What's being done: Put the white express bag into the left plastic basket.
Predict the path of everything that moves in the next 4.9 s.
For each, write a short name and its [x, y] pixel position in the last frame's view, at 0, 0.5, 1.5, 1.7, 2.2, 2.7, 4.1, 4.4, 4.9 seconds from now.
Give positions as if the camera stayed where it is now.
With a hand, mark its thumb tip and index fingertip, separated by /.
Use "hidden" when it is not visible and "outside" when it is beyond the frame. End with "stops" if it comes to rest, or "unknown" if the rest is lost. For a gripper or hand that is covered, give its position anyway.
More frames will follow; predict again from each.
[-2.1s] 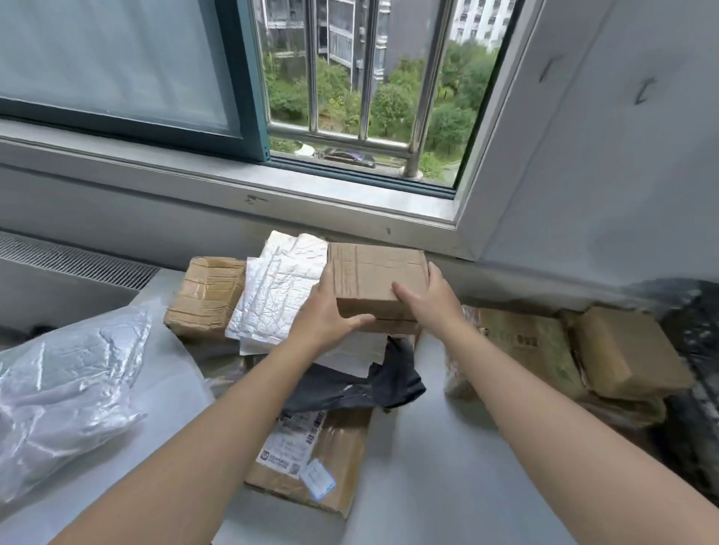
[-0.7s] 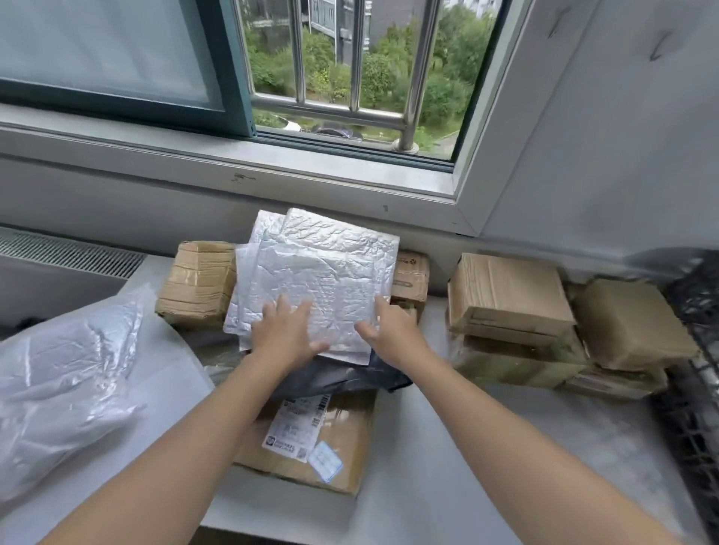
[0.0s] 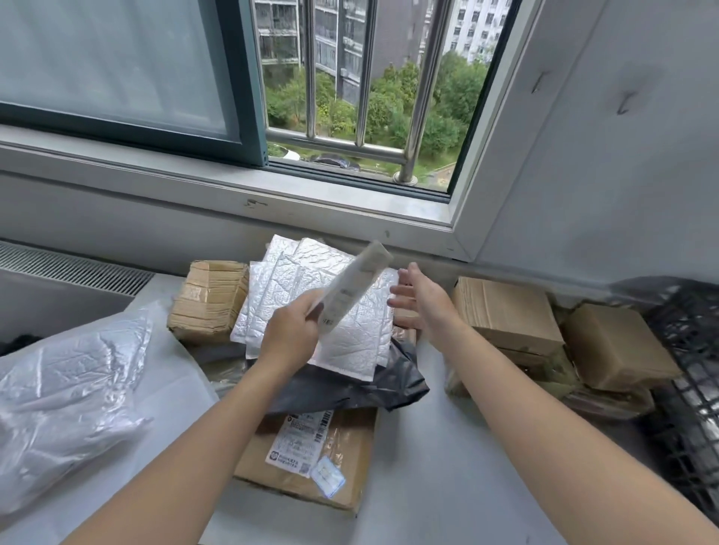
small brown cardboard box: [508, 317] [508, 317] [508, 317] [508, 317] [508, 317] [503, 314] [415, 291] [353, 284] [357, 305]
small white mailer with blue-marked label: [352, 287] [344, 295] [374, 313] [380, 327] [354, 343] [367, 344] [312, 332] [244, 262] [328, 234]
left hand: [316, 309]/[333, 296] [319, 323]/[317, 312] [356, 332]/[355, 315] [359, 333]/[371, 322] [322, 341]/[328, 333] [345, 336]/[348, 337] [292, 321]/[302, 320] [201, 281]/[212, 272] [288, 264]/[294, 245]
right hand: [407, 266]/[394, 275] [377, 295]/[384, 295] [466, 337]/[483, 301] [428, 317]/[435, 280] [426, 311]/[434, 288] [481, 336]/[501, 296] [434, 315]/[439, 264] [355, 316]/[371, 262] [390, 237]/[378, 233]

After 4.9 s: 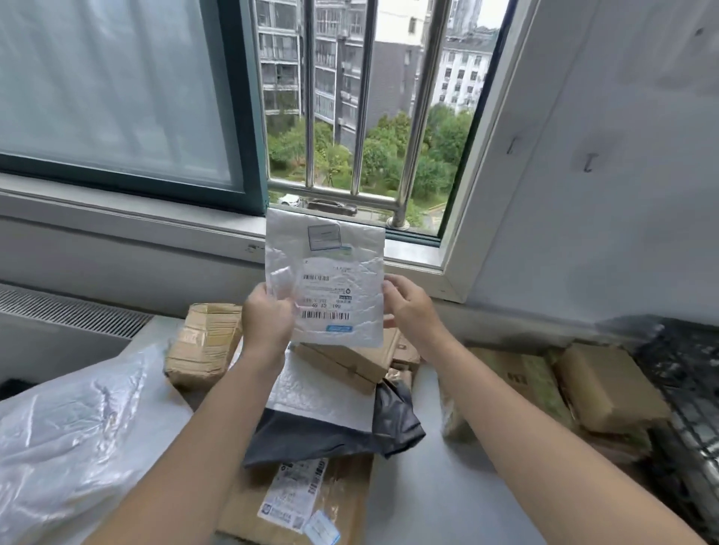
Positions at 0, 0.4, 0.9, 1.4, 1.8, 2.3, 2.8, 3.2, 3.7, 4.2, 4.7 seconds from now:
small white mailer with blue-marked label: [325, 278] [373, 266] [407, 265] [486, 299] [659, 217] outside outside outside outside outside outside
left hand: [286, 309]/[292, 292] [337, 277]/[338, 257] [377, 215]/[360, 192] [454, 279]/[471, 263] [620, 152]/[563, 134] outside/[697, 137] outside outside outside outside outside
right hand: [383, 283]/[372, 279] [406, 265]/[433, 241] [443, 229]/[468, 208] [506, 267]/[528, 250] [674, 182]/[682, 173] outside outside outside outside outside outside

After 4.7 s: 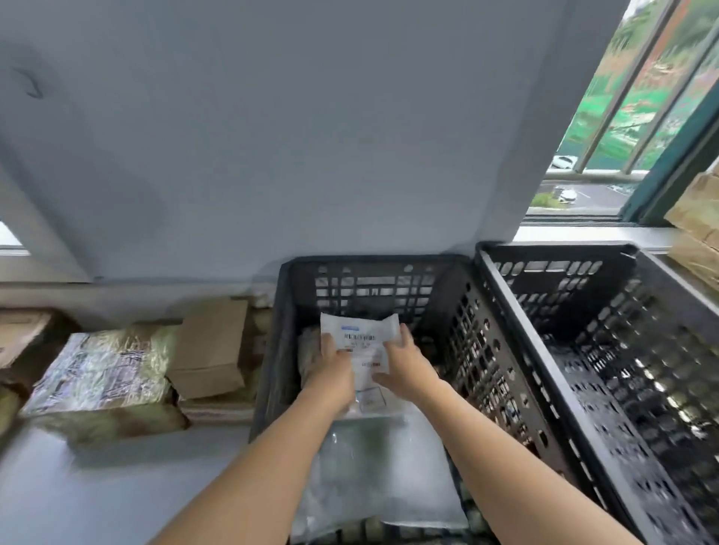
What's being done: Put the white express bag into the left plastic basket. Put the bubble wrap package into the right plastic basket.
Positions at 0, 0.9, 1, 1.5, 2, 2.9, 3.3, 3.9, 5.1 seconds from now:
left hand: [345, 386]/[338, 353] [361, 377]/[338, 341] [357, 369]/[336, 331] [273, 331]/[257, 279] outside outside outside outside outside
right hand: [374, 374]/[387, 343] [365, 371]/[372, 335] [370, 360]/[377, 326] [315, 318]/[328, 272] outside outside outside outside outside

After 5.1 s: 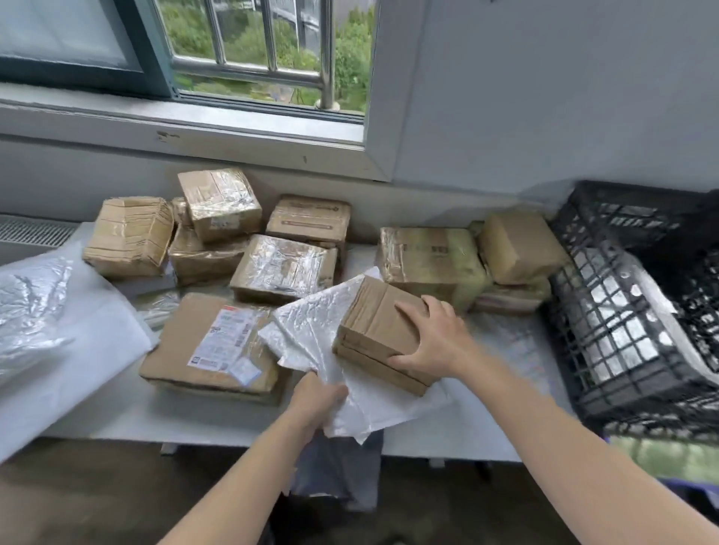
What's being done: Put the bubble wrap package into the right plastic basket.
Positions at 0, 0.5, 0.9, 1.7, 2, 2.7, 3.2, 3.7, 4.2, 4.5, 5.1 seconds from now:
small brown cardboard box: [384, 331] [411, 354] [417, 358] [416, 354] [413, 364] [424, 364] stops
white bubble mailer with blue sticker and QR code: [331, 343] [346, 350] [344, 355] [305, 325] [348, 274] [378, 255] [395, 263] [397, 223] [397, 221] [403, 195] [406, 179]
white bubble mailer with red sticker: [365, 405] [390, 423] [389, 437] [346, 373] stops
stack of white padded mailers: [294, 348] [326, 378] [324, 383] [380, 440] stops
dark gray plastic mailing bag: [337, 470] [343, 464] [352, 482] [335, 457] [335, 457] [335, 457] [335, 457] [335, 457] [335, 457] [335, 457] hidden
left hand: [341, 391]/[334, 386] [390, 406]/[380, 404] [364, 408]/[353, 437] [276, 328]/[275, 320] [300, 279]/[300, 276] [311, 227]/[325, 235] [339, 229]/[332, 217] [370, 241]/[350, 211] [356, 217]/[334, 172] [355, 190]/[329, 135] [345, 162]/[327, 118]
right hand: [387, 360]/[398, 301] [416, 385]/[430, 327] [420, 395]/[438, 336] [418, 390]/[436, 329] [410, 360]/[428, 317] [431, 271]/[427, 274] [451, 248]/[457, 261] [463, 227]/[462, 228] [464, 212]/[479, 207] [478, 189]/[496, 190] [490, 169]/[509, 170]

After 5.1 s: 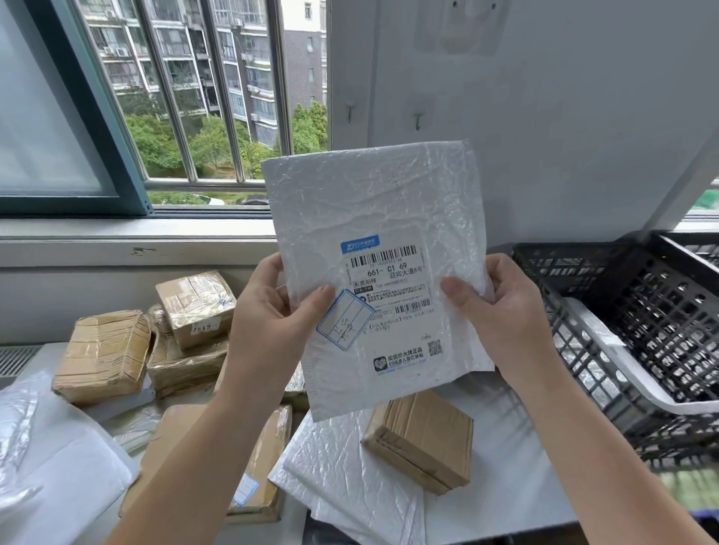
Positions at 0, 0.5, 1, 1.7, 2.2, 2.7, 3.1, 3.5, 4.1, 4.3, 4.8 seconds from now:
white bubble mailer with blue sticker and QR code: [379, 278] [351, 267] [362, 262] outside [687, 297] [603, 331] [589, 333] [586, 326] [601, 333] stops
left hand: [337, 291]/[316, 256] [324, 283]/[306, 256] [335, 282]/[313, 249] [656, 312]/[619, 241] [669, 320]/[627, 274] [596, 343]/[558, 309] [598, 364]/[562, 319] [580, 352]/[558, 311] [612, 329]/[579, 284] [620, 294]/[591, 253] [520, 384]/[477, 330]
right hand: [447, 279]/[460, 274] [428, 271]/[444, 268] [428, 275]/[450, 257] outside [682, 303]/[698, 269] [607, 348]/[604, 314] [594, 357]/[573, 316] [587, 345]/[568, 309] [596, 319]/[580, 281] [609, 287]/[602, 249] [545, 363]/[534, 299]

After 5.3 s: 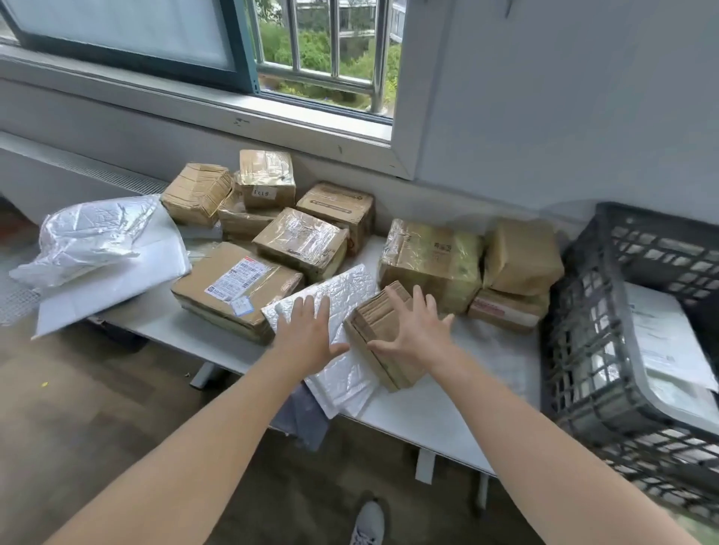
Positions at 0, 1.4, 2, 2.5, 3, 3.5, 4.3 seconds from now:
small brown cardboard box: [385, 335] [361, 343] [367, 347] stops
white bubble mailer with red sticker: [331, 331] [337, 242] [379, 221] [397, 214] [387, 223] [350, 141] [307, 67]
left hand: [347, 342]/[323, 291] [295, 235]/[300, 231] [345, 185]/[328, 164] [338, 190]/[333, 164] [344, 167]/[327, 78] [293, 103]/[297, 102] [243, 74]/[231, 66]
right hand: [366, 343]/[388, 284] [336, 328]/[373, 290] [422, 207]/[418, 199] [455, 201]/[473, 187] [430, 168]/[419, 153] [410, 120]/[480, 114] [360, 33]/[418, 78]

